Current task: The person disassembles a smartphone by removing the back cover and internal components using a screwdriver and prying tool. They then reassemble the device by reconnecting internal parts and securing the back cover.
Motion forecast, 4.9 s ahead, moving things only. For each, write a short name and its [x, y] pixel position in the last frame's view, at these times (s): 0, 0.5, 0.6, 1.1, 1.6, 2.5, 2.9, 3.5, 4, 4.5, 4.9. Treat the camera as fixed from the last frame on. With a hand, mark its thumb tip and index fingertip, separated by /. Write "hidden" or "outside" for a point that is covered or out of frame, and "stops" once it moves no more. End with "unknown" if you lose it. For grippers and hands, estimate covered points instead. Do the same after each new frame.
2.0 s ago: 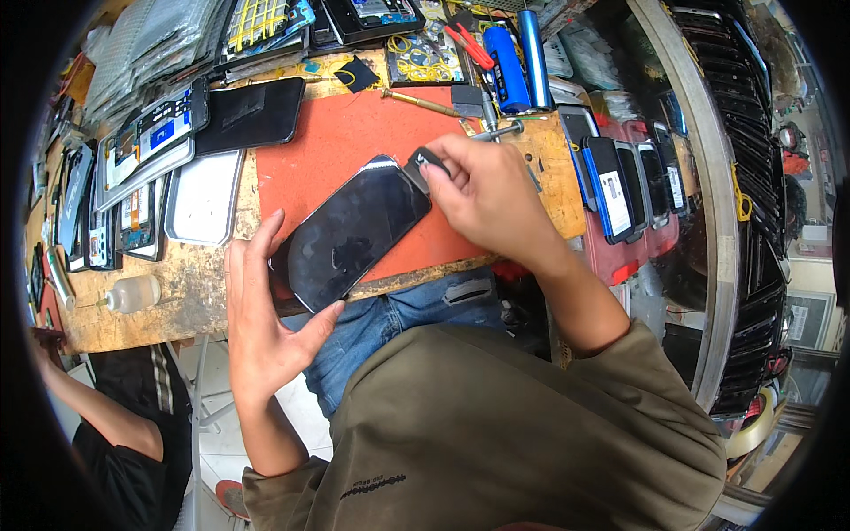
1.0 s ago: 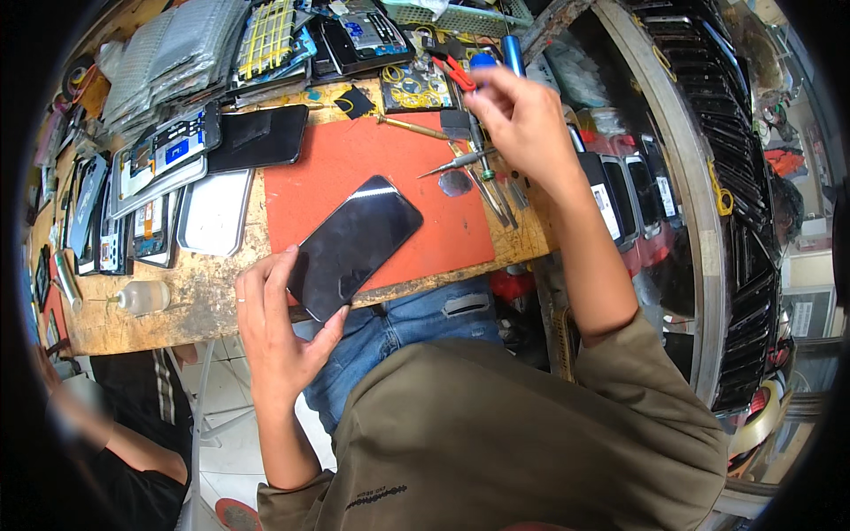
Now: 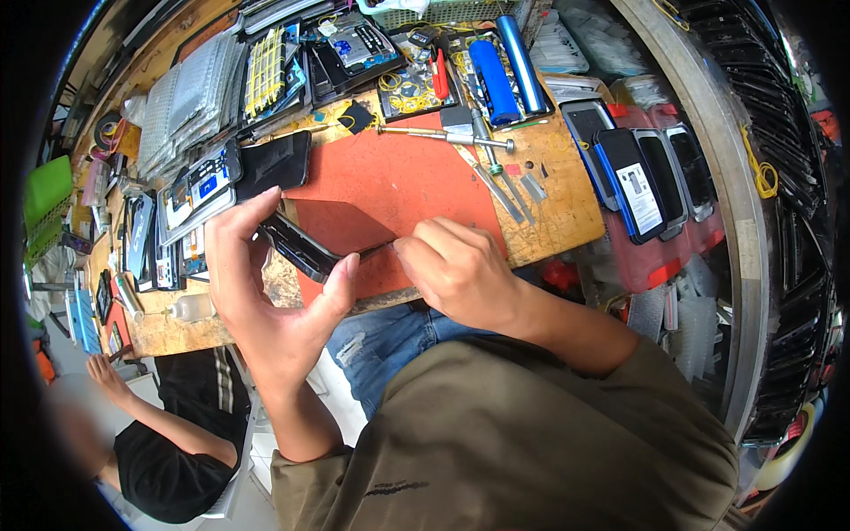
black smartphone: [325, 236] [322, 247] [322, 248] [321, 260] [354, 279] [364, 252] [360, 255] [365, 252] [356, 252] stops
dark plastic opening pick: hidden hidden hidden hidden [420, 238] [450, 109] stops
left hand: [343, 257]/[276, 196] [348, 276]/[269, 215] [351, 276]/[270, 217] [352, 299]/[263, 249] [353, 338]/[297, 290] [358, 304]/[314, 262] [316, 283]/[308, 268] [366, 315]/[302, 263] [369, 305]/[294, 278] [372, 310]/[292, 282] [369, 309]/[286, 283]
right hand: [412, 259]/[415, 258] [416, 263]/[420, 260] [416, 265]/[420, 261] [427, 258]/[428, 251] [430, 245]/[423, 230] [420, 239]/[422, 204] [417, 245]/[422, 210] [434, 271]/[427, 258] [362, 357]/[340, 303] [362, 356]/[333, 304] [366, 367]/[342, 315]

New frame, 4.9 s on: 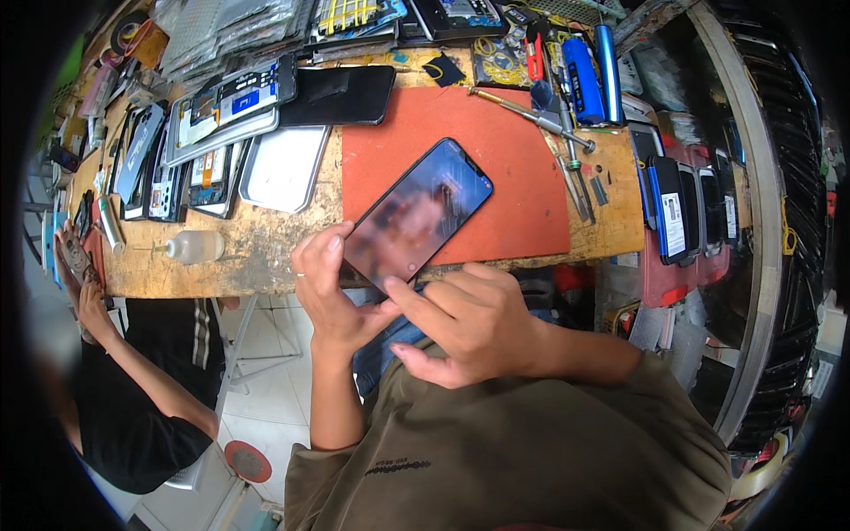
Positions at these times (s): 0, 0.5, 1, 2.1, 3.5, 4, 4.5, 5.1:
black smartphone: [417, 215] [418, 216] [416, 214] [448, 208] [439, 202] [442, 195] [439, 201] [458, 206]
left hand: [411, 278]/[337, 234] [412, 281]/[343, 235] [397, 277]/[333, 232] [352, 204]/[352, 178] unknown
right hand: [406, 343]/[395, 282] [427, 319]/[425, 252] [381, 320]/[376, 252] [557, 207]/[558, 204] [481, 125]/[471, 123] [478, 132]/[472, 126] [478, 133]/[474, 120] [525, 123]/[516, 100]

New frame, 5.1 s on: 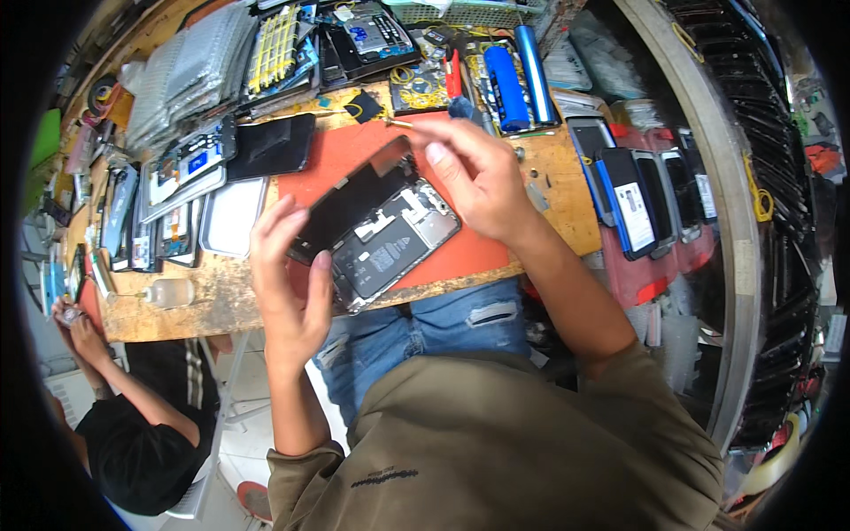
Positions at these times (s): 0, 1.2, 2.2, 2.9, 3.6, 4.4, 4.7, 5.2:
gold screwdriver: [402, 125] [402, 125] [407, 126] [482, 119] [378, 188] [353, 211] [354, 212] [332, 225]
left hand: [296, 254]/[284, 213] [342, 271]/[347, 254] [360, 276]/[360, 258] [323, 259]/[331, 225] [314, 246]/[319, 216] [316, 244]/[322, 220] [321, 248]/[330, 231] [348, 246]/[342, 238]

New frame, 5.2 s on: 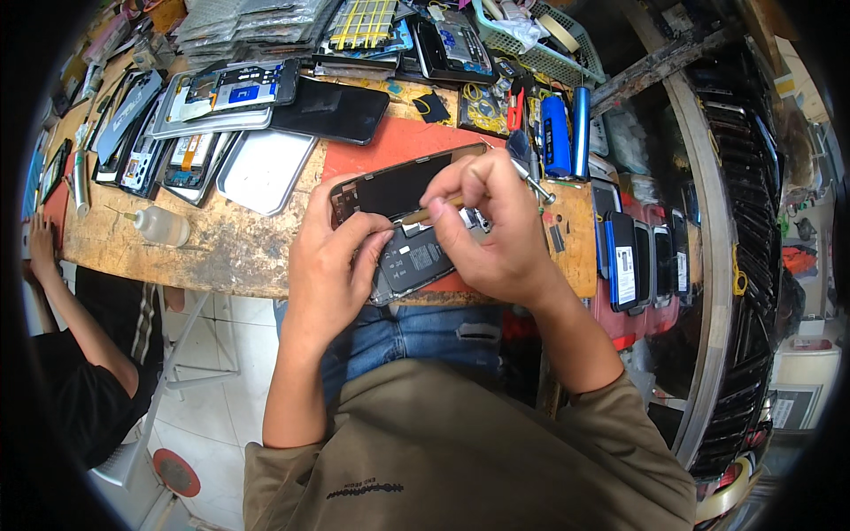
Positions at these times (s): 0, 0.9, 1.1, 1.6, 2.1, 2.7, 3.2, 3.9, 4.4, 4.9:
black smartphone: [405, 242] [413, 234] [407, 234] [394, 220] [383, 205] [420, 232] [423, 233] [411, 234] stops
gold screwdriver: [432, 210] [463, 246] [432, 223] [434, 207] hidden hidden [511, 180] [448, 192] [425, 208] [440, 198]
left hand: [381, 236]/[379, 225] [373, 220]/[379, 211] [372, 219]/[377, 209] [374, 217]/[374, 205] [367, 208]/[367, 195] [371, 218]/[369, 209] [370, 219]/[365, 214] [373, 219]/[364, 217] [379, 229]/[373, 219] [385, 230]/[381, 216]
right hand: [438, 206]/[462, 187] [455, 227]/[467, 225] [434, 234]/[439, 223] [424, 245]/[429, 244] [425, 249]/[428, 252] [593, 150]/[591, 132] [496, 168]/[503, 151] [428, 188]/[431, 174] [431, 200]/[436, 187] [457, 205]/[456, 179]

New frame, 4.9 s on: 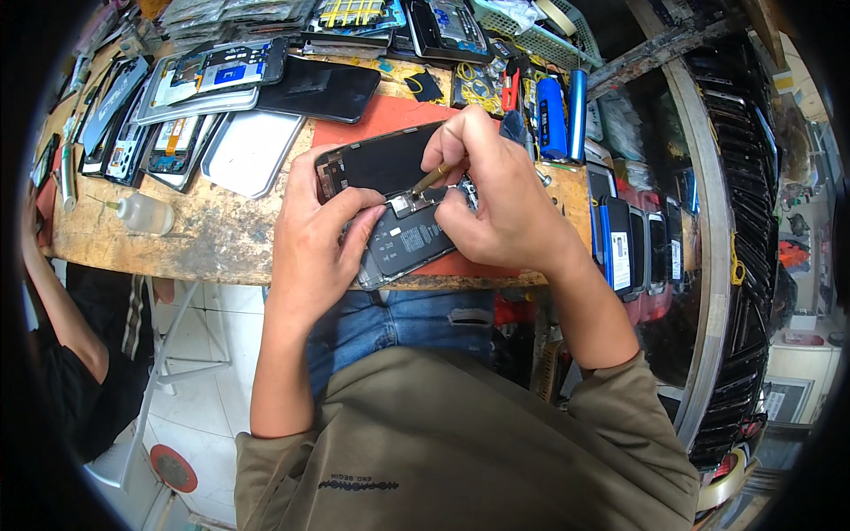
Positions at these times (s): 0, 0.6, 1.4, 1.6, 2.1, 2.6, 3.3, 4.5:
gold screwdriver: [433, 177] [433, 185] [434, 189] [434, 189] [428, 183] [450, 184] [461, 173] hidden
left hand: [376, 212]/[371, 198] [372, 215]/[366, 203] [373, 214]/[367, 201] [374, 216]/[369, 202] [371, 218]/[366, 204] [367, 216]/[364, 202] [375, 218]/[372, 203] [238, 142]/[233, 141]
right hand: [450, 185]/[450, 158] [439, 178]/[454, 164] [440, 196]/[439, 181] [449, 191]/[447, 164] [434, 169]/[464, 163] [451, 165]/[469, 160] [469, 182]/[470, 152] [462, 131]/[453, 141]

